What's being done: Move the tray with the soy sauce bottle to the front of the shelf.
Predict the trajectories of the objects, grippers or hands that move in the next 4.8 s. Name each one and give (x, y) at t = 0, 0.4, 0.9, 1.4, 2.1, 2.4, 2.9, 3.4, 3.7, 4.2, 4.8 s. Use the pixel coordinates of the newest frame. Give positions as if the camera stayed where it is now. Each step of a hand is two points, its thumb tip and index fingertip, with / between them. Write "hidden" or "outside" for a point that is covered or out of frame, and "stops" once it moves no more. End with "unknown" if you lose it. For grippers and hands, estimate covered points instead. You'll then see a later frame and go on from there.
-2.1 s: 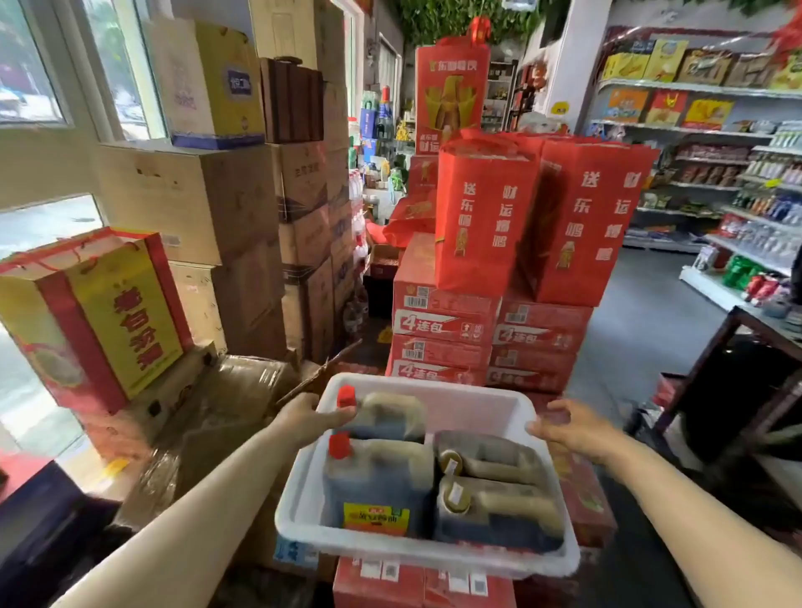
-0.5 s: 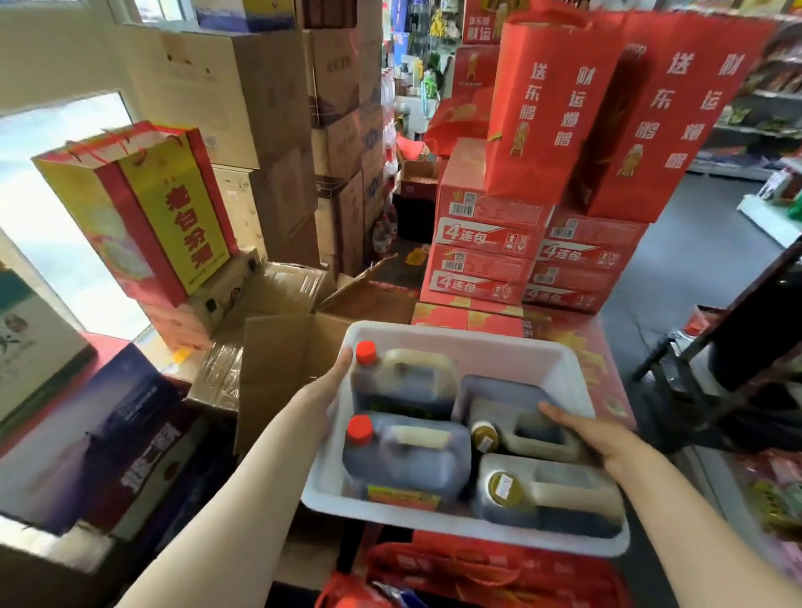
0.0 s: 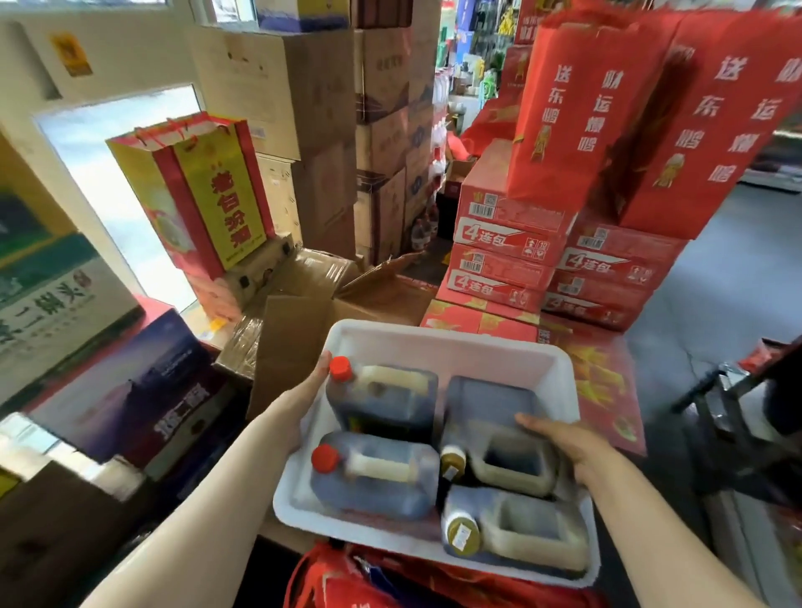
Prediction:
white plastic tray: (441, 451) (404, 514) outside hidden hidden hidden hidden hidden hidden hidden hidden
red-capped soy sauce jug: (382, 399) (336, 469) outside hidden hidden hidden hidden hidden hidden hidden hidden
red-capped soy sauce jug: (375, 475) (331, 556) outside hidden hidden hidden hidden hidden hidden hidden hidden
gold-capped soy sauce jug: (499, 435) (457, 486) outside hidden hidden hidden hidden hidden hidden hidden hidden
gold-capped soy sauce jug: (515, 532) (490, 591) outside hidden hidden hidden hidden hidden hidden hidden hidden
left hand: (333, 352)/(339, 389) (266, 436)/(258, 474) outside unknown
right hand: (512, 420)/(533, 436) (469, 456)/(513, 458) outside/(287, 566) unknown

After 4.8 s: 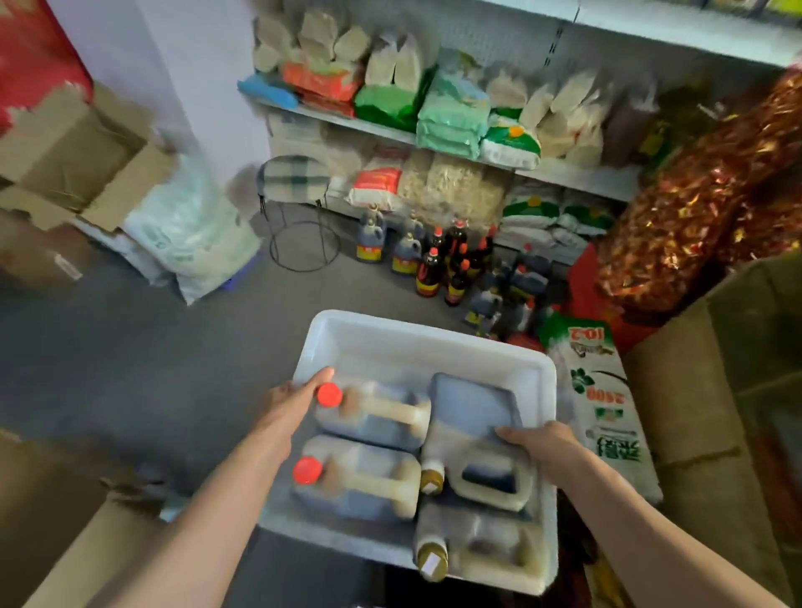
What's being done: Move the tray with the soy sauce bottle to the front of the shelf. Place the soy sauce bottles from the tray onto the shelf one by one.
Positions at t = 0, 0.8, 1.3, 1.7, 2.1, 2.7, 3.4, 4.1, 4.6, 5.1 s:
white plastic tray: (416, 449) (323, 163) (296, 130) (292, 142) (292, 154) (290, 141) stops
red-capped soy sauce jug: (373, 414) (294, 140) (269, 110) (267, 123) (272, 135) (270, 123) (269, 113) (276, 118) (276, 117) (275, 111)
red-capped soy sauce jug: (358, 479) (291, 173) (266, 139) (262, 150) (265, 160) (264, 148) (263, 141) stops
gold-capped soy sauce jug: (477, 440) (358, 163) (322, 133) (315, 147) (318, 158) (315, 146) stops
gold-capped soy sauce jug: (481, 542) (348, 161) (313, 126) (301, 140) (303, 152) (298, 137) stops
left hand: (329, 360)/(299, 371) (264, 93)/(259, 128) (246, 79)/(243, 91) (247, 99)/(244, 112) (253, 107)/(249, 125) (253, 102)/(245, 105) (259, 101)/(262, 110) (269, 116)/(272, 114) (270, 117)/(271, 111) (269, 104)/(269, 104)
right hand: (491, 431)/(534, 442) (359, 142)/(399, 169) (324, 115)/(358, 146) (320, 134)/(353, 145) (322, 145)/(350, 157) (320, 134)/(345, 139) (281, 115)/(289, 115) (279, 117)/(294, 119) (284, 117)/(291, 113) (286, 111)/(289, 106)

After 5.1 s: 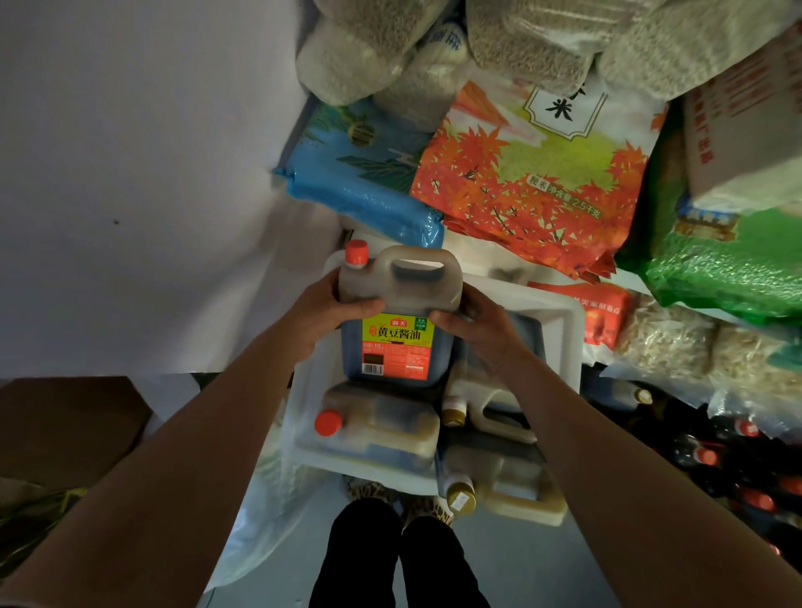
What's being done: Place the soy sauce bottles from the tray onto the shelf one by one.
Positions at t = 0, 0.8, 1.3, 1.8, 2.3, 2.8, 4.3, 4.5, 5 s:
red-capped soy sauce jug: (399, 317) (489, 328) hidden hidden hidden hidden hidden hidden hidden
left hand: (383, 307)/(374, 275) (432, 213)/(388, 200) unknown
right hand: (432, 322)/(435, 289) (537, 299)/(529, 204) unknown

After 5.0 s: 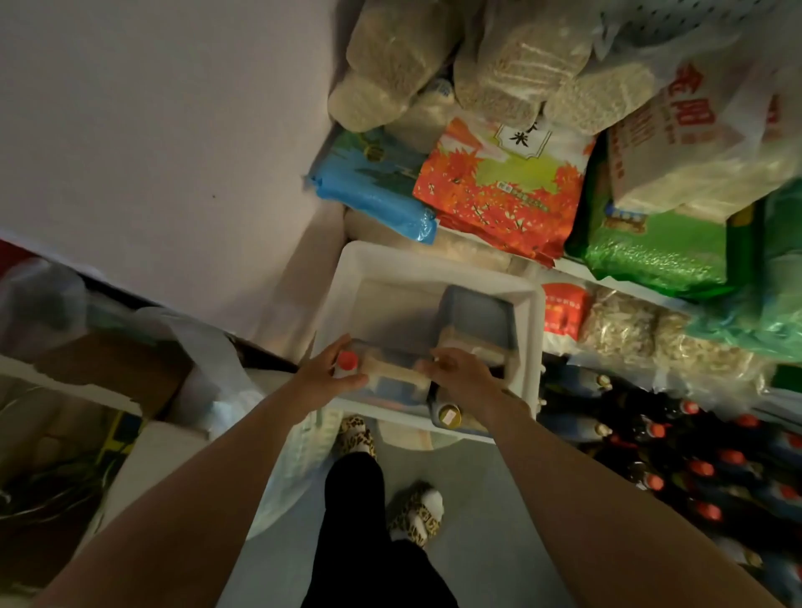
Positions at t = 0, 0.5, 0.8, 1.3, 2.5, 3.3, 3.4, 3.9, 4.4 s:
white plastic tray: (429, 341) (429, 341) (429, 341) (429, 340) (427, 363) stops
red-capped soy sauce jug: (383, 375) (383, 375) (383, 375) (382, 374) (373, 396) stops
gold-capped soy sauce jug: (476, 328) (476, 328) (476, 328) (478, 335) (481, 356) (490, 328) (485, 327) (484, 329) (560, 211)
gold-capped soy sauce jug: (466, 411) (466, 411) (466, 411) (481, 407) (475, 438) (466, 436) stops
left hand: (374, 378)/(352, 339) (367, 378)/(361, 337) (373, 376)/(362, 336) (370, 380)/(340, 326) (383, 370)/(354, 289) (482, 311)/(471, 296) (467, 334)/(458, 295) (461, 344)/(462, 301) (548, 172)/(531, 174)
right hand: (413, 363)/(425, 360) (462, 347)/(474, 347) (477, 344)/(485, 346) (500, 364)/(528, 366) (499, 383)/(533, 378) (507, 339)/(513, 336) (496, 357)/(517, 335) (491, 357)/(513, 329) (591, 255)/(607, 196)

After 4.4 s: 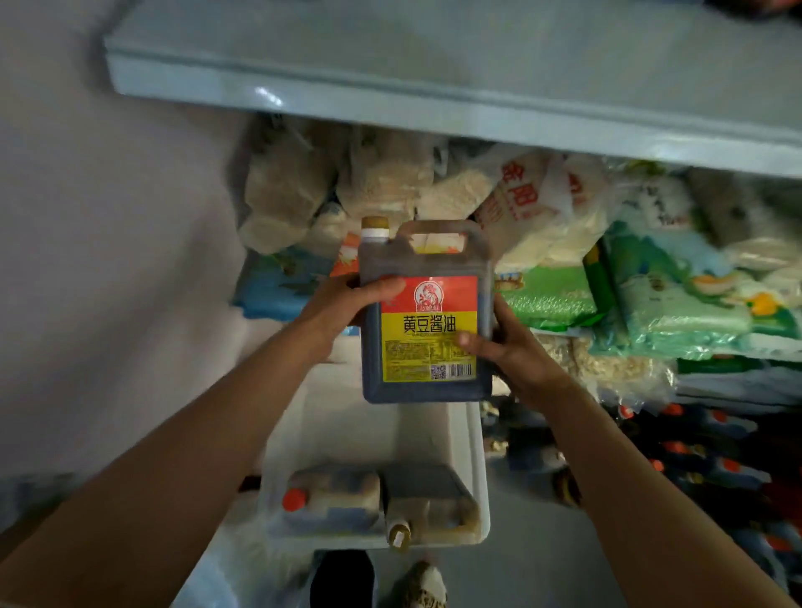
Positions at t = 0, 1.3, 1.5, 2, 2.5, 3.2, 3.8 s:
red-capped soy sauce jug: (333, 499) (333, 499) (333, 499) (333, 499) (333, 499) (340, 460) (344, 437)
gold-capped soy sauce jug: (426, 313) outside outside outside stops
left hand: (406, 291)/(398, 289) outside outside (268, 124)/(249, 112) (308, 501)/(281, 479) (315, 439)/(313, 434) (328, 430)/(323, 402)
right hand: (456, 344)/(461, 291) outside outside (402, 145)/(446, 109) (341, 486)/(359, 459) (353, 459)/(366, 419) (360, 426)/(365, 407)

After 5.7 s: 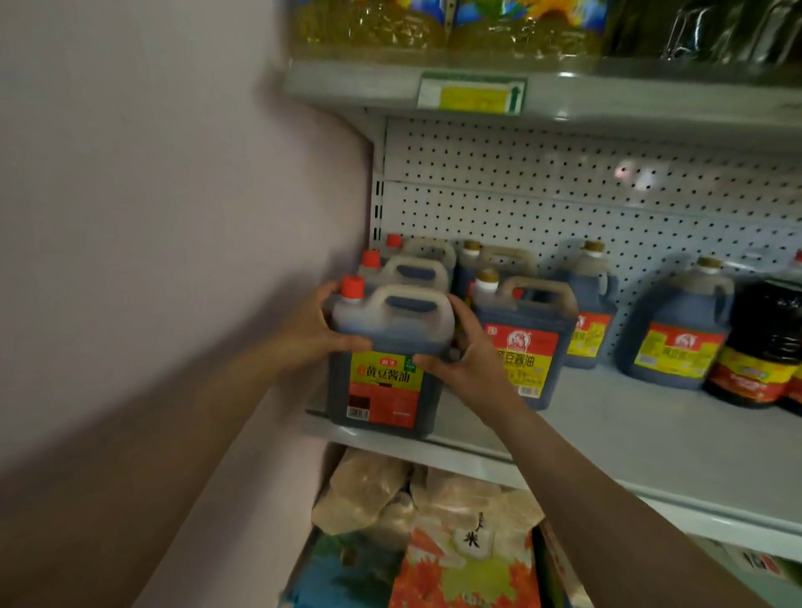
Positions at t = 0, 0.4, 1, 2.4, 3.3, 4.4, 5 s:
red-capped soy sauce jug: (388, 359) (387, 335) (387, 337) (397, 326) stops
gold-capped soy sauce jug: hidden hidden hidden hidden outside outside (554, 593)
left hand: (375, 349)/(354, 292) (374, 331)/(362, 281) (372, 345)/(385, 263) (419, 398)/(381, 321) outside outside (546, 561)/(525, 487)
right hand: (417, 362)/(444, 298) (411, 341)/(438, 283) (398, 338)/(410, 266) (436, 403)/(467, 338) outside outside (614, 597)/(611, 558)

